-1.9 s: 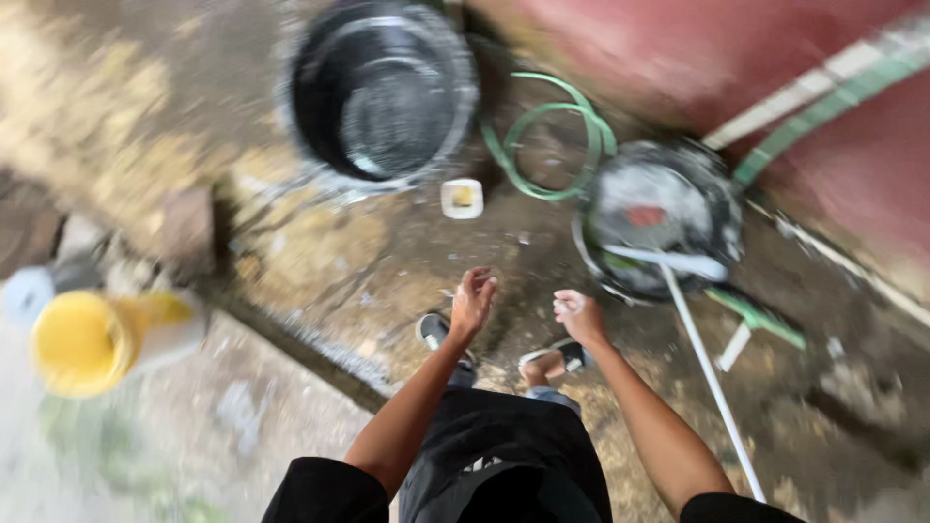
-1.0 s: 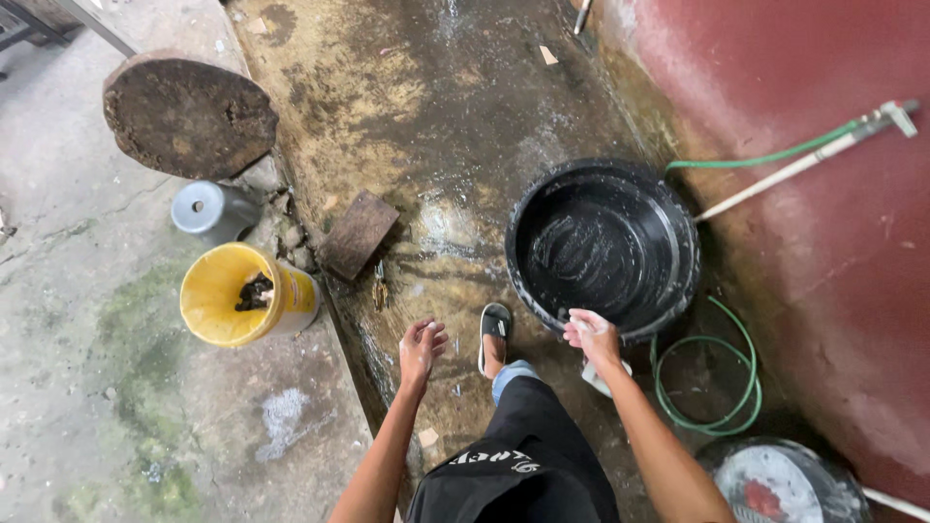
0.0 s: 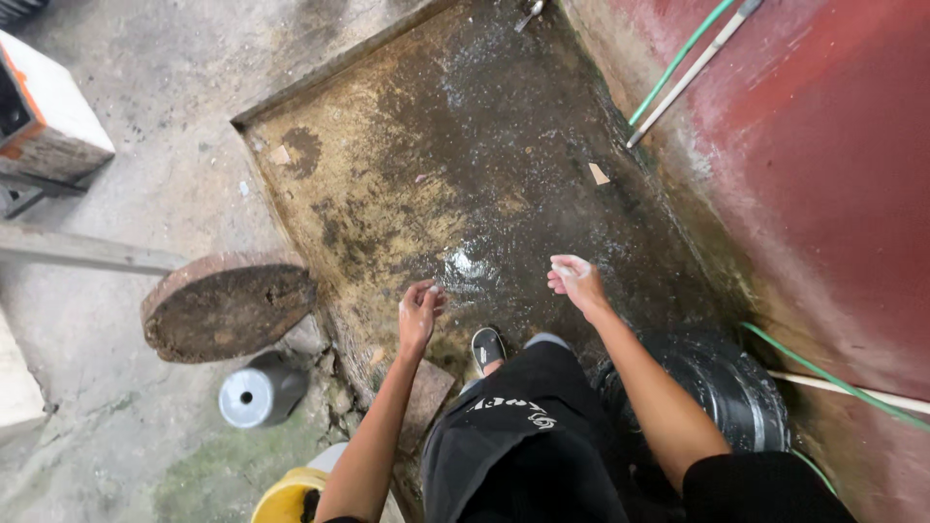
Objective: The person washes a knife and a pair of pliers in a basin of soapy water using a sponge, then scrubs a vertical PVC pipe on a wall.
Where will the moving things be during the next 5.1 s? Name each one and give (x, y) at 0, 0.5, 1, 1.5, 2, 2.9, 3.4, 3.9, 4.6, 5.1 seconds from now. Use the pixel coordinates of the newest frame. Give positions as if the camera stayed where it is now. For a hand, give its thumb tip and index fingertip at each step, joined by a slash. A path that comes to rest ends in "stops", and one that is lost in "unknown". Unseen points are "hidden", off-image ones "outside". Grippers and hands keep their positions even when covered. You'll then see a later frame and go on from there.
large black plastic basin: (697, 407) (697, 407) (697, 407) (697, 407) (697, 407) (697, 407) (697, 407) (697, 407) (673, 429) (656, 325)
small white plastic container: outside outside outside outside outside outside outside outside (693, 519) (643, 350)
yellow sponge: outside outside outside outside outside outside outside outside (689, 512) (638, 345)
left hand: (432, 290)/(433, 284) (418, 117)/(421, 118) (477, 39)/(481, 44) (587, 78)/(592, 83) (599, 261)/(602, 263) (679, 437)/(678, 430) (661, 472)/(657, 462) (655, 484)/(652, 474) (596, 373)/(577, 350) (603, 263)/(595, 248)
right hand: (557, 267)/(551, 261) (563, 127)/(559, 127) (622, 53)/(619, 59) (577, 240)/(578, 244) (533, 392)/(531, 391) outside/(610, 518) outside outside outside (632, 372)/(628, 374)

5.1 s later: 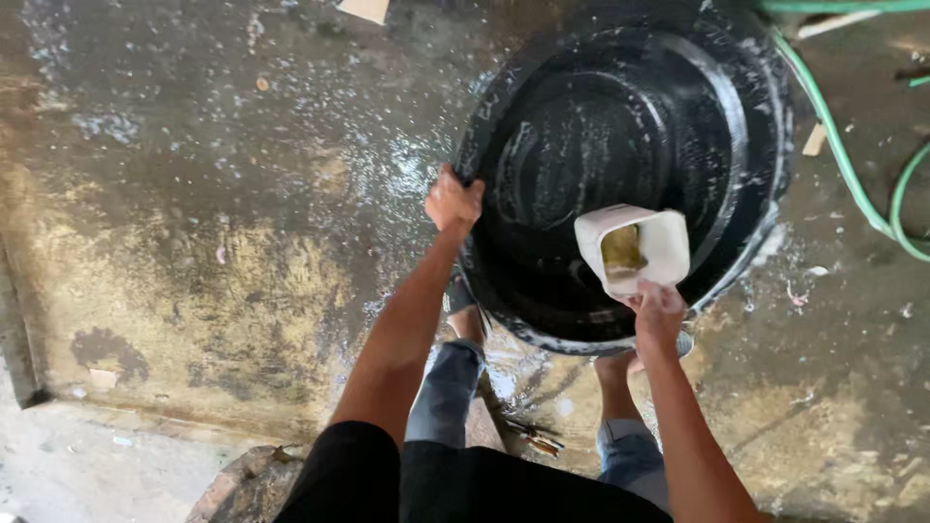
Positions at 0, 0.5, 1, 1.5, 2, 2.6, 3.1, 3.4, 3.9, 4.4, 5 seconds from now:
large black plastic basin: (622, 174) (385, 103) (343, 77) (334, 85) stops
small white plastic container: (634, 251) (469, 184) (392, 98) (361, 61) (361, 53) (354, 59) (340, 64) (348, 32) outside (568, 73) (546, 46)
yellow sponge: (622, 248) (442, 183) (374, 98) (345, 68) hidden hidden (333, 68) (350, 9) outside (601, 58) outside
left hand: (480, 181)/(451, 169) (221, 79)/(179, 57) (172, 30)/(133, 6) (191, 23)/outside (329, 57)/(335, 54) (328, 67)/(334, 56) (315, 69)/(309, 66) (317, 31)/(310, 27) outside (548, 67)/(542, 55) outside
right hand: (644, 281)/(642, 287) (490, 206)/(488, 216) (413, 114)/(419, 128) (376, 70)/(384, 79) (363, 72)/(372, 71) (354, 61)/(352, 46) (345, 58)/(347, 54) outside outside (606, 72)/(607, 53) outside

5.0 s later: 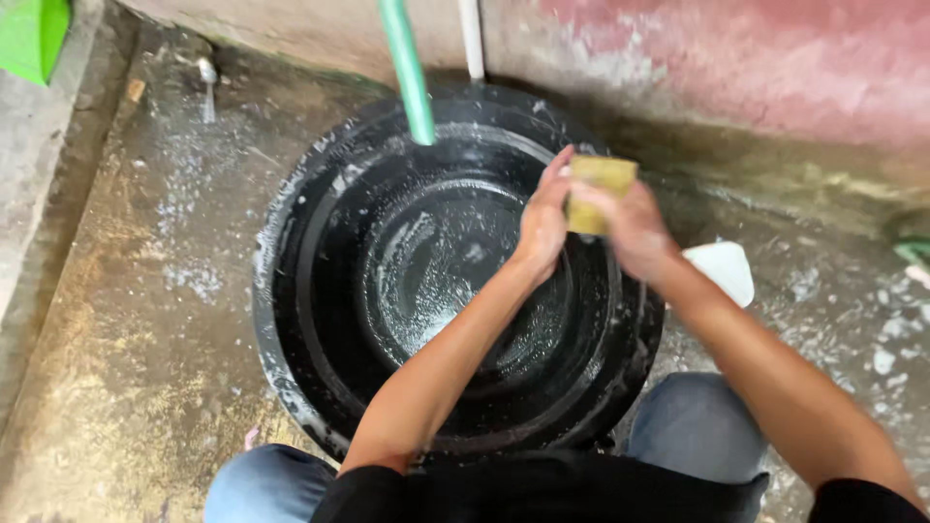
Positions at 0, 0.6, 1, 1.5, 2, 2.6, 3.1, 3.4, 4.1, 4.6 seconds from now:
yellow sponge: (599, 193) outside outside outside hidden outside outside outside outside hidden
left hand: (564, 172)/(577, 145) (282, 89)/(320, 87) outside outside outside outside outside outside outside outside

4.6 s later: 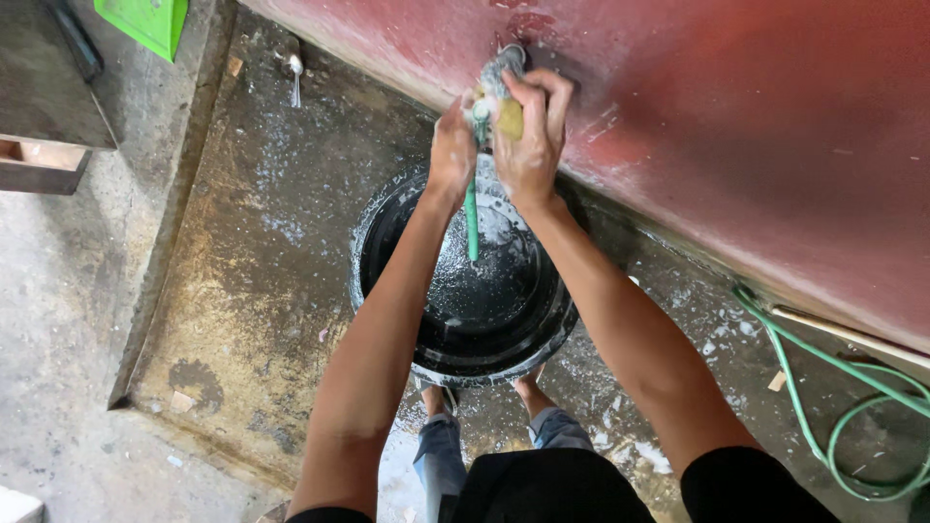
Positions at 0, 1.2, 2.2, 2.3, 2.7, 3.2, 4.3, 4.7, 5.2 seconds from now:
yellow sponge: (509, 118) (516, 103) (494, 95) (481, 108) (472, 230) (460, 185) (474, 196) (475, 212) (518, 212)
left hand: (464, 90)/(480, 98) (466, 109)/(484, 104) (415, 163)/(431, 148) (403, 159)/(430, 146) (392, 152)/(426, 143) (433, 127)/(464, 129) (452, 213)/(463, 209) (445, 231)/(445, 222) (442, 197)/(444, 168)
right hand: (495, 97)/(508, 71) (501, 95)/(517, 77) (450, 137)/(452, 128) (450, 151)/(450, 137) (450, 206)/(456, 209) (475, 165)/(477, 154) (456, 186)/(473, 180) (458, 211)/(472, 207) (510, 200)/(519, 189)

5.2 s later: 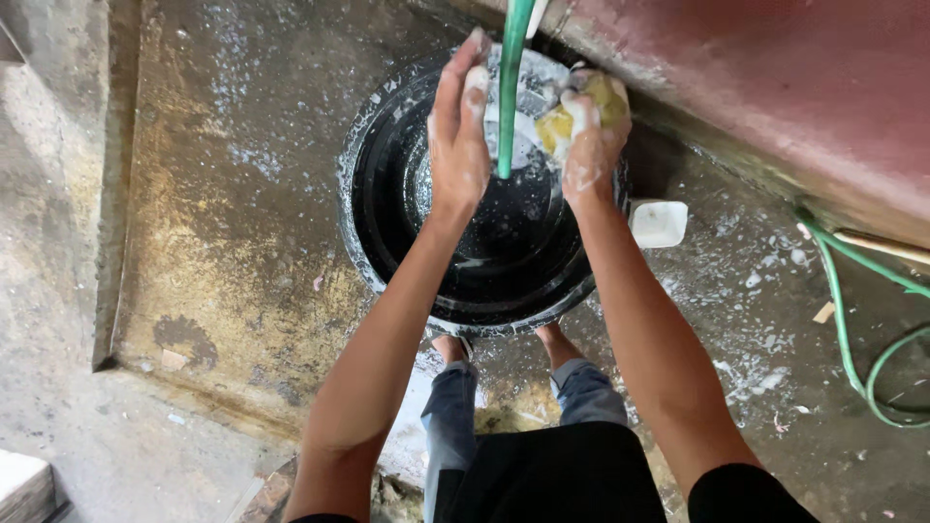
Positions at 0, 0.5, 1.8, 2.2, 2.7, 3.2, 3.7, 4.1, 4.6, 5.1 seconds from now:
yellow sponge: (578, 113) (596, 77) (503, 64) (518, 67) outside outside outside outside outside outside
left hand: (476, 86)/(473, 39) outside (479, 71)/(493, 40) (480, 112)/(482, 93) outside outside outside outside (394, 163)/(357, 113) outside
right hand: (567, 95)/(580, 77) (577, 51)/(591, 19) (535, 4)/(515, 4) (538, 20)/(523, 30) outside outside outside outside outside outside

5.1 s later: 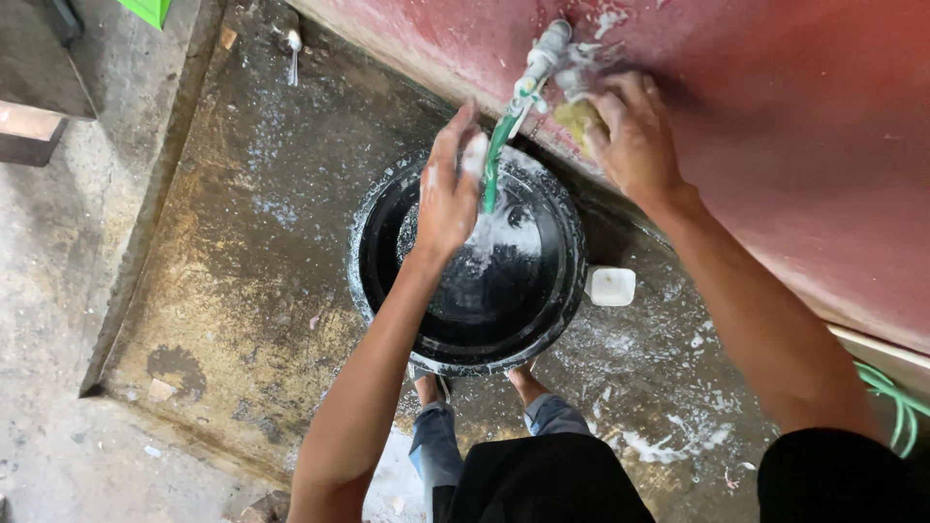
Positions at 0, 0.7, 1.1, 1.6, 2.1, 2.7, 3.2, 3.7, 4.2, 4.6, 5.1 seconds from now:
yellow sponge: (578, 121) (552, 116) (538, 108) (584, 86) (557, 139) (591, 118) (537, 105) (529, 143) (522, 308) (493, 321) (427, 283)
left hand: (480, 144)/(469, 106) (520, 62)/(514, 68) (526, 61)/(512, 55) (515, 68)/(530, 77) (510, 78)/(519, 75) (515, 62)/(520, 52) (541, 89)/(526, 65) (453, 188)/(426, 151) (396, 329)/(382, 306) (331, 323)/(322, 293) (331, 272)/(332, 232)
right hand: (586, 116)/(590, 100) (568, 113)/(557, 111) (562, 77)/(537, 79) (585, 84)/(599, 61) (566, 130)/(558, 120) (602, 106)/(603, 93) (524, 96)/(552, 95) (534, 132)/(550, 121) (529, 295)/(515, 289) (505, 316)/(499, 310) (438, 280)/(442, 272)

